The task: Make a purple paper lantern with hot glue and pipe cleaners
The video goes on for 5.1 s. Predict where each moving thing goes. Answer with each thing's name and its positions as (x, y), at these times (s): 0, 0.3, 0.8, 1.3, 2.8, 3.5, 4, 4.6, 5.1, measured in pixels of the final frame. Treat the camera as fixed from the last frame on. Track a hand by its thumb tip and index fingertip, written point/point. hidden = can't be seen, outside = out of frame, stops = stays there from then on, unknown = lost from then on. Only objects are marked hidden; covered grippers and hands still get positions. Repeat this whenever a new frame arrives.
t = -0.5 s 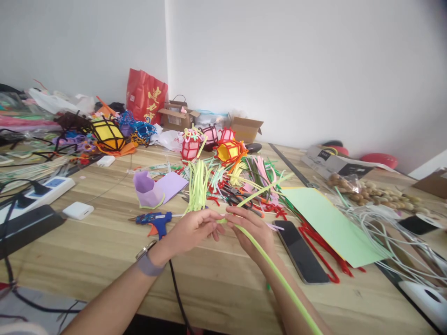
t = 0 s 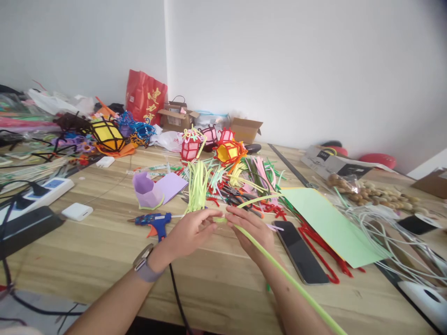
long light green pipe cleaners: (250, 238) (237, 249) (240, 246) (241, 247) (237, 242) (256, 204) (245, 238) (265, 224) (238, 241)
left hand: (216, 223)/(222, 217) (218, 224)/(219, 234) (217, 224)/(219, 229) (221, 224)/(215, 234) (216, 216)/(211, 226) (219, 225)/(223, 225) (219, 220)/(213, 233) (219, 225)/(218, 231) (216, 222)/(215, 230)
right hand: (231, 223)/(223, 218) (229, 228)/(217, 222) (219, 217)/(217, 221) (221, 227)/(217, 221) (227, 222)/(226, 228) (230, 218)/(236, 238) (227, 231)/(219, 231) (223, 223)/(224, 235) (230, 232)/(220, 243)

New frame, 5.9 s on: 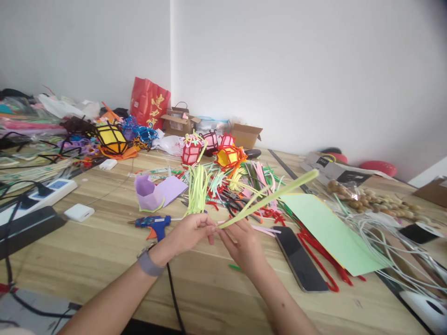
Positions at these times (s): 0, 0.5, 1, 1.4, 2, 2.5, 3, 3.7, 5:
long light green pipe cleaners: (255, 207) (261, 212) (236, 190) (248, 259) (234, 247) (253, 219) (255, 239) (244, 252) (244, 255)
left hand: (218, 228)/(214, 236) (211, 220)/(212, 223) (204, 205)/(201, 209) (216, 233)/(213, 238) (213, 225)/(217, 228) (216, 219)/(212, 231) (215, 226)/(216, 236) (214, 228)/(218, 229) (211, 227)/(211, 231)
right hand: (219, 228)/(216, 232) (226, 221)/(225, 227) (229, 221)/(224, 215) (216, 237)/(208, 230) (218, 225)/(223, 247) (222, 227)/(222, 223) (222, 229)/(219, 228) (223, 231)/(217, 230) (221, 231)/(219, 235)

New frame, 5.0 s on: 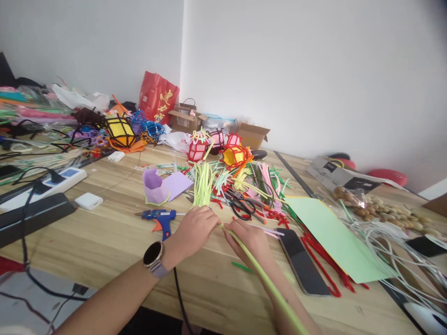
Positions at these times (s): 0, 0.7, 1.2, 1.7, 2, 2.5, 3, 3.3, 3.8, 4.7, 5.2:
long light green pipe cleaners: (249, 254) (254, 246) (252, 242) (237, 252) (239, 250) (238, 251) (232, 231) (225, 245) (234, 242) (228, 243) (230, 234)
left hand: (217, 224)/(216, 228) (213, 224)/(218, 226) (207, 201)/(207, 196) (210, 201)/(206, 205) (213, 203)/(211, 209) (228, 223)/(221, 228) (228, 222)/(221, 230) (220, 210)/(212, 217) (223, 217)/(216, 223) (220, 211)/(213, 221) (222, 217)/(220, 224)
right hand: (227, 228)/(224, 232) (228, 225)/(227, 232) (238, 224)/(235, 225) (229, 233)/(223, 231) (231, 229)/(225, 228) (228, 232)/(224, 232) (225, 225)/(228, 242) (223, 228)/(217, 241) (228, 227)/(222, 221) (228, 227)/(222, 218) (228, 216)/(223, 232)

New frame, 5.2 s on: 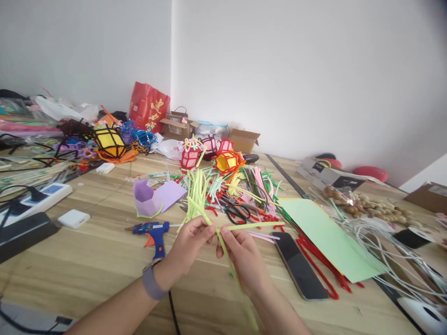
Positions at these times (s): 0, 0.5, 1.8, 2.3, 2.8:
long light green pipe cleaners: (223, 244) (212, 241) (216, 247) (232, 250) (226, 240)
left hand: (215, 226)/(213, 233) (213, 222)/(205, 225) (212, 220)/(204, 226) (215, 227)/(207, 232) (220, 233)/(216, 237)
right hand: (220, 225)/(216, 242) (220, 232)/(217, 238) (220, 233)/(217, 241) (218, 234)/(213, 233) (219, 230)/(220, 240)

